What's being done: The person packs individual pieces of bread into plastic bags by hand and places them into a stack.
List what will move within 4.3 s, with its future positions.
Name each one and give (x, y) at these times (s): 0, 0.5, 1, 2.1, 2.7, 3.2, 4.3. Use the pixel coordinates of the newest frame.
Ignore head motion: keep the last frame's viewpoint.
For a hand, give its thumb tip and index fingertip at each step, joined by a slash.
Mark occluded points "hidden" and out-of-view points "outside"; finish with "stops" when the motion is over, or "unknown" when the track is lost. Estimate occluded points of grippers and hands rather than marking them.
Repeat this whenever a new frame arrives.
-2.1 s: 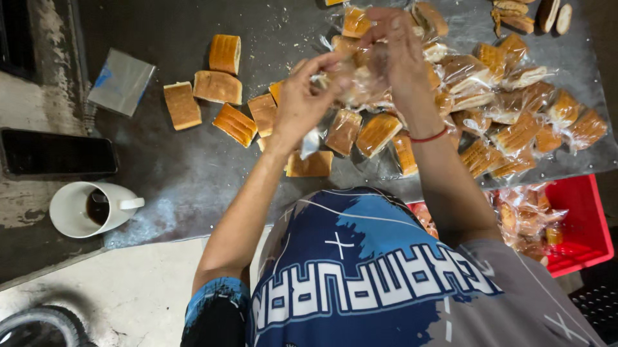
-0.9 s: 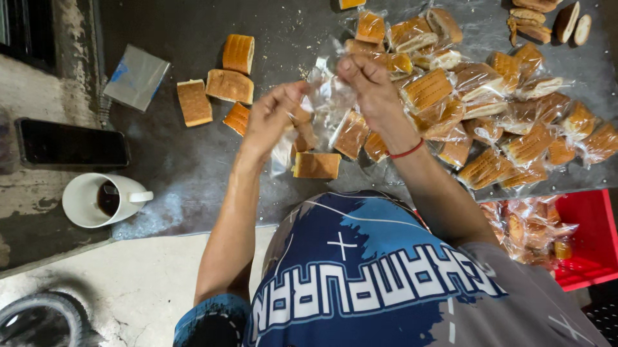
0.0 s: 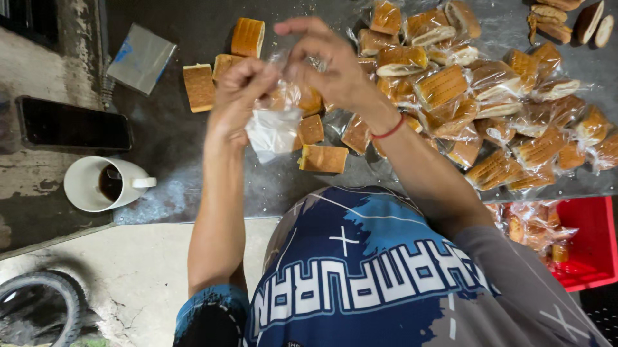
golden bread piece: (309, 99) (311, 104) (319, 50) (349, 113) (343, 114) (326, 92) (334, 42)
bunch of clear plastic bags: (272, 130) (239, 91) (292, 130) (297, 129) (293, 145) (302, 140) (329, 94)
clear plastic bag: (282, 85) (224, 75) (296, 90) (341, 111) (342, 108) (326, 89) (331, 41)
left hand: (269, 69)/(268, 74) (227, 83)/(241, 68) (299, 83)/(292, 55) (306, 67)/(306, 68) (332, 84)/(336, 81) (323, 73)/(324, 69) (328, 70)/(323, 52)
right hand: (287, 80)/(294, 69) (310, 109)/(311, 78) (321, 67)/(348, 19) (368, 60)/(368, 67) (339, 67)/(334, 63) (330, 74)/(330, 67) (342, 81)/(355, 50)

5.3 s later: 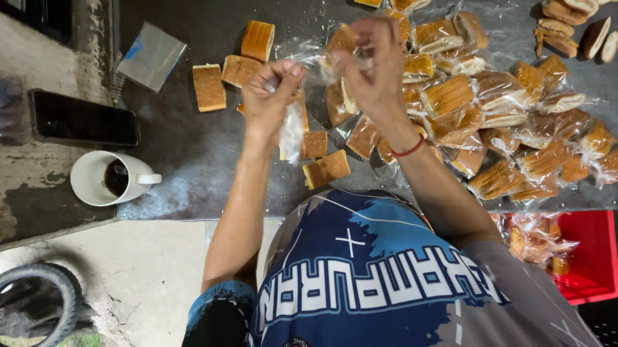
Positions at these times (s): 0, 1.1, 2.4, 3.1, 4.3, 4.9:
golden bread piece: (300, 111) (325, 64) (331, 40) (341, 104) hidden hidden
bunch of clear plastic bags: (292, 130) (286, 146) hidden hidden (331, 108) (310, 177)
clear plastic bag: (304, 60) (296, 91) (330, 44) (341, 100) hidden hidden
left hand: (301, 73)/(302, 71) (307, 96)/(290, 58) (307, 55)/(305, 60) (326, 69)/(327, 61) (320, 58)/(314, 49) (301, 80)/(303, 87)
right hand: (341, 52)/(357, 37) (328, 66)/(353, 32) (350, 63)/(348, 69) (339, 65)/(334, 65) (337, 69)/(338, 68) (328, 72)/(335, 65)

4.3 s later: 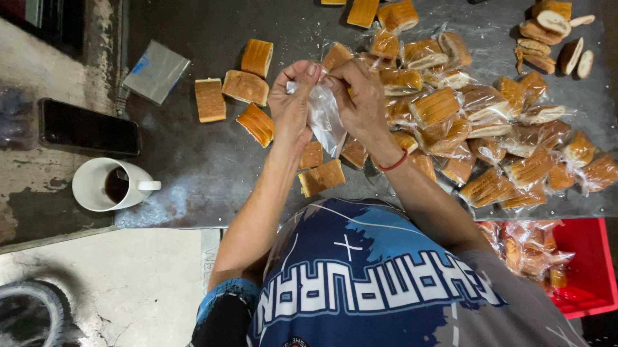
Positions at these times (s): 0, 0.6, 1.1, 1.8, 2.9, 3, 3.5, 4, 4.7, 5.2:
golden bread piece: (256, 124) (256, 124) (252, 127) (265, 98) (283, 42) (305, 39) (318, 121) (332, 119) (372, 112) (370, 108)
bunch of clear plastic bags: (324, 118) (305, 184) (305, 184) (305, 184) (305, 184) (305, 184) (305, 184) (305, 184) (311, 183) (320, 177)
clear plastic bag: hidden (301, 89) (221, 79) (250, 102) (285, 46) (297, 42) (313, 117) (330, 116) (372, 111) (370, 108)
left hand: (314, 70)/(308, 62) (296, 93)/(297, 99) (214, 89)/(210, 81) (260, 124)/(244, 81) (285, 73)/(283, 67) (287, 83)/(289, 79) (301, 103)/(307, 105) (313, 92)/(309, 88) (307, 183)/(299, 164) (330, 120)/(329, 119)
right hand: (329, 81)/(331, 80) (321, 84)/(328, 78) (249, 129)/(268, 108) (275, 110)/(277, 78) (333, 67)/(336, 69) (355, 75)/(352, 77) (312, 88)/(311, 89) (329, 95)/(323, 91) (402, 83)/(395, 78) (350, 116)/(350, 121)

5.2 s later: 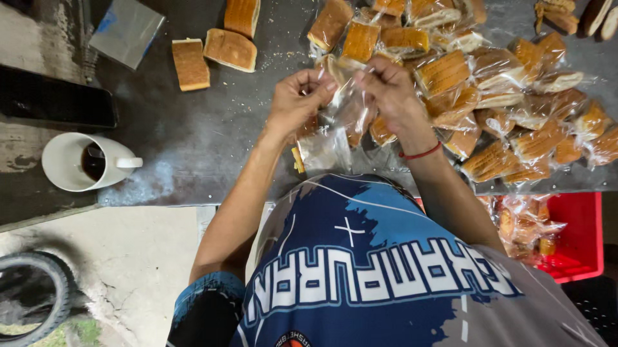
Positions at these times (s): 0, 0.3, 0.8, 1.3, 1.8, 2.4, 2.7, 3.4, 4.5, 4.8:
golden bread piece: (230, 50) (230, 50) (230, 50) (225, 36) (246, 48) (251, 34) (276, 100) (285, 82) (307, 94) (304, 98)
clear plastic bag: (346, 101) (326, 77) (268, 40) (195, 90) (210, 52) (231, 34) (276, 95) (286, 79) (307, 88) (304, 94)
left hand: (332, 85)/(331, 84) (308, 80)/(313, 83) (276, 66)/(274, 64) (197, 96)/(183, 92) (222, 72)/(200, 20) (247, 54)/outside (258, 65)/(259, 6) (265, 68)/(253, 58) (295, 58)/(299, 64) (301, 49)/(299, 40)
right hand: (355, 82)/(354, 87) (346, 65)/(351, 65) (285, 68)/(295, 40) (239, 60)/(240, 24) (268, 47)/(263, 54) (284, 58)/(258, 16) (303, 83)/(286, 63) (313, 57)/(330, 55) (310, 40)/(306, 36) (320, 43)/(318, 41)

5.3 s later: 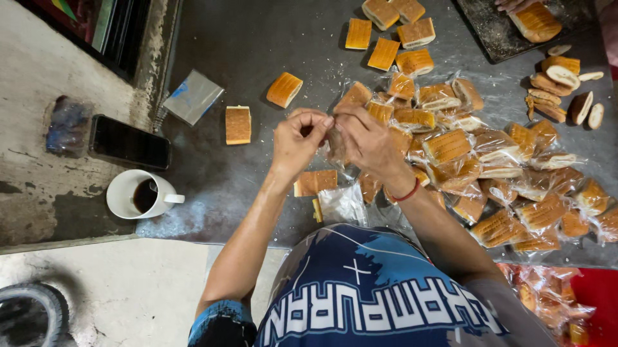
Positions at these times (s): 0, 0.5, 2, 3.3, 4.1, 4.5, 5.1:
golden bread piece: (337, 145) (388, 115) (390, 103) stops
golden bread piece: (284, 89) (284, 89) (284, 89) (275, 131) (317, 146) (301, 150) (313, 148)
bunch of clear plastic bags: (342, 204) (346, 202) (330, 211) stops
clear plastic bag: (337, 143) (388, 115) (390, 103) stops
clear plastic bag: hidden hidden (318, 148) (275, 129) (316, 146) (302, 147) (311, 143)
left hand: (327, 123)/(330, 124) (339, 187)/(340, 184) (306, 132)/(302, 122) (272, 137)/(270, 108) (277, 125)/(279, 122) (298, 132)/(304, 139) (308, 131)/(308, 130)
right hand: (337, 125)/(335, 117) (422, 107)/(420, 107) (313, 139)/(320, 134) (291, 139)/(276, 120) (327, 121)/(324, 120) (305, 137)/(305, 134) (318, 135)/(311, 126)

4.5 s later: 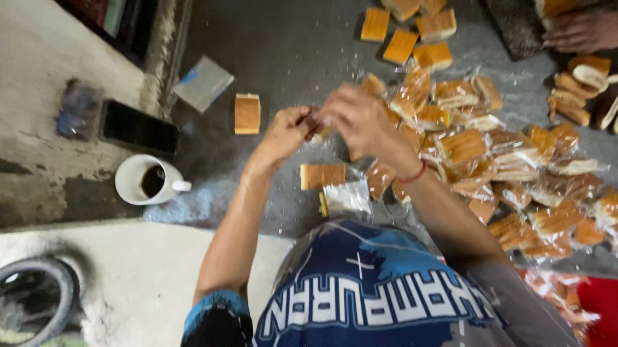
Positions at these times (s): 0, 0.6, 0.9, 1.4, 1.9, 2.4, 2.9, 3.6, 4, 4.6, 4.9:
golden bread piece: (322, 128) (333, 127) (327, 124) (350, 104) (333, 96) (333, 96) (333, 96) (333, 96) (333, 96) (333, 96) hidden
golden bread piece: (247, 114) (247, 114) (247, 114) (247, 114) (247, 114) (247, 114) (242, 94) (279, 124) (294, 113) (317, 114) (336, 113)
bunch of clear plastic bags: (347, 198) (347, 198) (347, 198) (348, 191) (358, 191) stops
clear plastic bag: (322, 126) (331, 122) (325, 125) (349, 104) (333, 96) (333, 96) (333, 96) (333, 96) (333, 96) (333, 96) hidden
clear plastic bag: hidden hidden hidden (354, 183) (350, 130) (314, 121) (243, 130) (267, 127) (285, 120) (315, 110) (333, 111)
left hand: (317, 111)/(323, 118) (330, 109)/(329, 108) (315, 107)/(318, 104) (346, 179)/(342, 175) (333, 120)/(335, 116) (310, 125)/(308, 116) (241, 147)/(237, 135) (276, 138)/(263, 108) (289, 127)/(283, 89) (299, 117)/(295, 103) (309, 98)/(311, 92)
right hand: (326, 116)/(326, 112) (338, 114)/(331, 105) (342, 108)/(339, 105) (376, 115)/(374, 113) (356, 121)/(359, 126) (318, 128)/(323, 119) (252, 117)/(232, 79) (291, 134)/(273, 109) (304, 123)/(306, 111) (337, 122)/(340, 116) (355, 92)/(358, 99)

